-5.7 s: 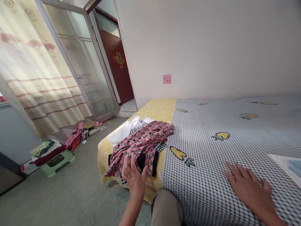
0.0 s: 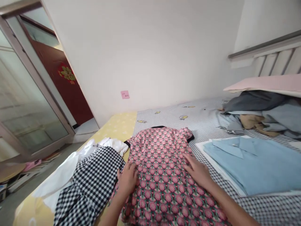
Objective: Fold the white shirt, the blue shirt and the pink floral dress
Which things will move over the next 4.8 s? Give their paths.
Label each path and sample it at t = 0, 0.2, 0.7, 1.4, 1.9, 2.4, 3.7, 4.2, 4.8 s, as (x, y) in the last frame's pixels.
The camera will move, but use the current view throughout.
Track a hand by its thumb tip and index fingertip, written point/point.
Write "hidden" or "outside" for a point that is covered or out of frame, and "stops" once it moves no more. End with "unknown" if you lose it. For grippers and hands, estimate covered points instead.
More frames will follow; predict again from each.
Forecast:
pink floral dress: (164, 173) (162, 174) (163, 175) (164, 176) (161, 177) (163, 178) (161, 175) (164, 185) (163, 180)
left hand: (133, 170)/(136, 164) (134, 186)/(134, 175) (134, 192)/(134, 180) (127, 194)/(120, 189) (117, 195)/(118, 195) (123, 189)/(123, 195) (117, 185)/(121, 187) unknown

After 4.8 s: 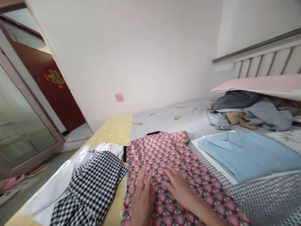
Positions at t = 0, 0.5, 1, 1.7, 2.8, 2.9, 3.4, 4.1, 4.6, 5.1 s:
pink floral dress: (164, 178) (163, 171) (165, 169) (162, 171) (166, 176) (167, 177) (165, 174) (163, 169) (162, 169) (161, 171)
left hand: (143, 189)/(146, 175) (145, 174)/(142, 165) (143, 175)/(141, 166) (143, 172)/(141, 164) (143, 172)/(139, 165) (143, 173)/(139, 165) (142, 173)/(139, 165) (127, 157)/(124, 160) (123, 157)/(123, 159) (124, 159)/(123, 157)
right hand: (166, 180)/(161, 171) (170, 156)/(168, 150) (178, 141)/(181, 137) (173, 164)/(168, 157) (181, 158)/(179, 152) (181, 158)/(179, 152) (166, 163)/(162, 157) (164, 166)/(161, 160) stops

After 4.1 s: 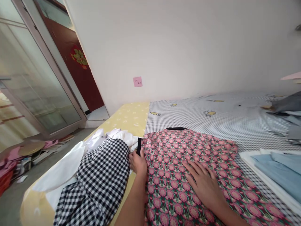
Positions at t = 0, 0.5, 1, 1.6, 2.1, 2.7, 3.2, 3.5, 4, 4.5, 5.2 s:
pink floral dress: (186, 177) (184, 177) (182, 179) (186, 178) (189, 174) (186, 181) (186, 191) (192, 199) (196, 208) (198, 216) (197, 219)
left hand: (140, 150)/(137, 152) (136, 149)/(136, 150) (137, 152)/(136, 148) (166, 156)/(160, 147) (159, 143)/(154, 137) (158, 156)/(155, 147) (152, 172)/(149, 160) (152, 170)/(149, 159) (152, 172)/(148, 161) (147, 187)/(145, 173) (145, 204)/(143, 186)
right hand: (187, 174)/(182, 163) (187, 173)/(182, 163) (187, 172)/(182, 162) (188, 174)/(183, 163) (191, 175)/(184, 164) (187, 172)/(182, 162) (187, 173)/(183, 161) (211, 185)/(202, 170) (230, 188)/(222, 173) (234, 189)/(225, 175) (234, 188)/(226, 177)

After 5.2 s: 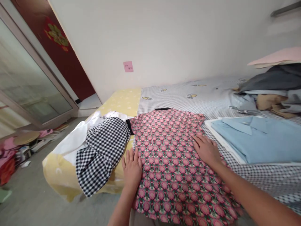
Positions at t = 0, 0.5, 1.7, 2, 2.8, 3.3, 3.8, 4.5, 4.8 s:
left hand: (138, 158)/(137, 148) (166, 167)/(168, 155) (150, 172)/(148, 156) (150, 172)/(148, 157) (149, 171)/(145, 156) (148, 171)/(145, 157) (146, 171)/(144, 157) (120, 199)/(122, 202) (123, 200)/(126, 200)

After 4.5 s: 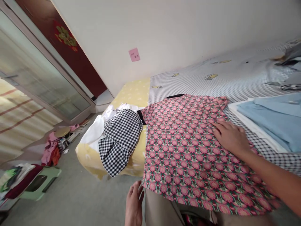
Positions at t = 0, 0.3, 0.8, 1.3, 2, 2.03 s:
left hand: (138, 180)/(141, 183) (141, 181)/(144, 181) (147, 182)/(144, 176) (146, 184)/(144, 175) (144, 181)/(144, 174) (145, 181)/(144, 174)

